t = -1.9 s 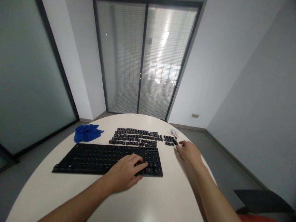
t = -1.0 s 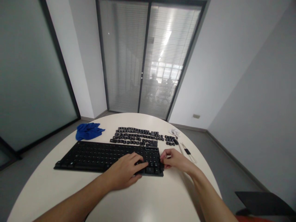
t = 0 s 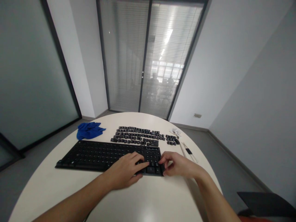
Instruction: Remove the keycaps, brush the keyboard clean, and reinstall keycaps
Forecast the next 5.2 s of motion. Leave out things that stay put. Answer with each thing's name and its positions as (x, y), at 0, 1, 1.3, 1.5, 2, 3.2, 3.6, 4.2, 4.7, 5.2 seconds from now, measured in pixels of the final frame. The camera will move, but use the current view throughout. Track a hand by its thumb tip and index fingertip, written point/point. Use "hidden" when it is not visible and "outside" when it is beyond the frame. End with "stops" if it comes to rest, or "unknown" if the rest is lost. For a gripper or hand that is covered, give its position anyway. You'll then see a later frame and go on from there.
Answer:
tall black keycap: (162, 166) (161, 166) (161, 167) (160, 166) (160, 166) (161, 166) (161, 166) (159, 166) (160, 166) (177, 175)
right hand: (165, 176)/(161, 165) (166, 175)/(162, 165) (164, 175)/(161, 170) (164, 175)/(159, 170) (164, 174)/(159, 166) (162, 176)/(158, 163) (164, 174)/(161, 166) (161, 173)/(158, 166) (162, 175)/(160, 166) (159, 161)/(158, 160)

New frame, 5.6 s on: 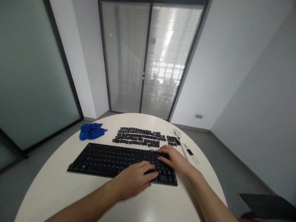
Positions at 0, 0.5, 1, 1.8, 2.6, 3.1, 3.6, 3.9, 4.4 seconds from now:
black keyboard: (123, 163) (128, 164) (130, 164) stops
wide black Shift keycap: (156, 146) (156, 146) (157, 145) (153, 153) (145, 166) (144, 168) (144, 169) stops
left hand: (149, 185)/(158, 176) (140, 181)/(149, 168) (144, 182)/(151, 168) (142, 162)/(145, 151) (142, 166)/(144, 165) (141, 167)/(144, 167) (140, 169)/(143, 168) (139, 171)/(142, 169) (139, 171)/(142, 171)
right hand: (158, 157)/(155, 153) (164, 155)/(161, 153) (161, 145)/(160, 144) (155, 155)/(154, 154) (147, 169)/(144, 165) (147, 172)/(146, 170) (147, 173)/(147, 171) (148, 171)/(145, 170) (148, 173)/(146, 173)

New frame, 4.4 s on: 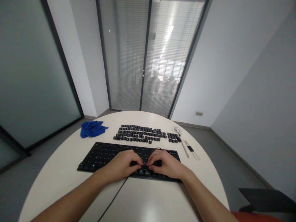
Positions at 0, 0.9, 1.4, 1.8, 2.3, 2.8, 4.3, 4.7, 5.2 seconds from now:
black keyboard: (133, 161) (133, 161) (137, 162) (143, 162) stops
wide black Shift keycap: (145, 167) (146, 166) (151, 167) (155, 167) stops
small black keycap: (150, 142) (150, 142) (150, 142) (150, 142) (151, 142) (152, 144) (147, 166) stops
left hand: (140, 167)/(144, 166) (139, 177)/(147, 173) (145, 182)/(153, 171) (149, 151)/(151, 149) (151, 143)/(153, 142) (152, 146)/(154, 144) (146, 166)/(150, 166) (146, 174)/(150, 168) (146, 173)/(150, 168)
right hand: (149, 168)/(148, 169) (149, 168)/(148, 169) (153, 159)/(153, 163) (159, 153)/(157, 151) (162, 156)/(161, 151) stops

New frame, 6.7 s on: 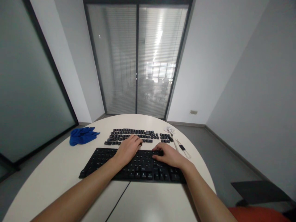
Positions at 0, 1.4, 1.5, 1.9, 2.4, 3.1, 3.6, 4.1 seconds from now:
black keyboard: (134, 165) (134, 165) (134, 165) (134, 165) (134, 165) (134, 165) (139, 163) (141, 164)
small black keycap: (140, 144) (136, 166) (136, 167) (136, 168) (134, 169) (134, 169) (140, 167) (140, 167)
left hand: (139, 146)/(142, 145) (132, 169)/(137, 169) (132, 169)/(138, 169) (133, 172)/(139, 170) (132, 178)/(136, 173) (133, 171)/(133, 176) (130, 154)/(133, 153) (135, 144)/(137, 144)

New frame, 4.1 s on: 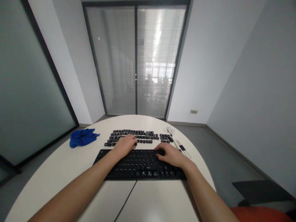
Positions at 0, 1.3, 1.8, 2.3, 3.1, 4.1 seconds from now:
small black keycap: (136, 144) (125, 159) (129, 163) (133, 165) (135, 168) (135, 168)
left hand: (135, 145)/(136, 145) (123, 160)/(126, 158) (127, 165)/(130, 163) (131, 167)/(133, 164) (134, 169)/(136, 169) (132, 173)/(137, 169)
right hand: (158, 155)/(154, 151) (179, 147)/(179, 145) (160, 143)/(159, 143) (147, 157)/(145, 154) stops

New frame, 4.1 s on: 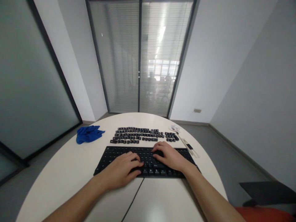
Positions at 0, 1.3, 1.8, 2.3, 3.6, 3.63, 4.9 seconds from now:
small black keycap: (138, 142) (139, 142) (139, 157) (137, 163) (138, 164) (138, 164) hidden
left hand: (140, 170)/(145, 167) (139, 142)/(140, 143) (137, 158)/(140, 157) (135, 163)/(138, 162) (134, 175)/(139, 171) (134, 175)/(139, 172) (134, 142)/(135, 142)
right hand: (154, 155)/(152, 153) (154, 156)/(152, 153) (154, 155)/(152, 153) (150, 157)/(148, 155) stops

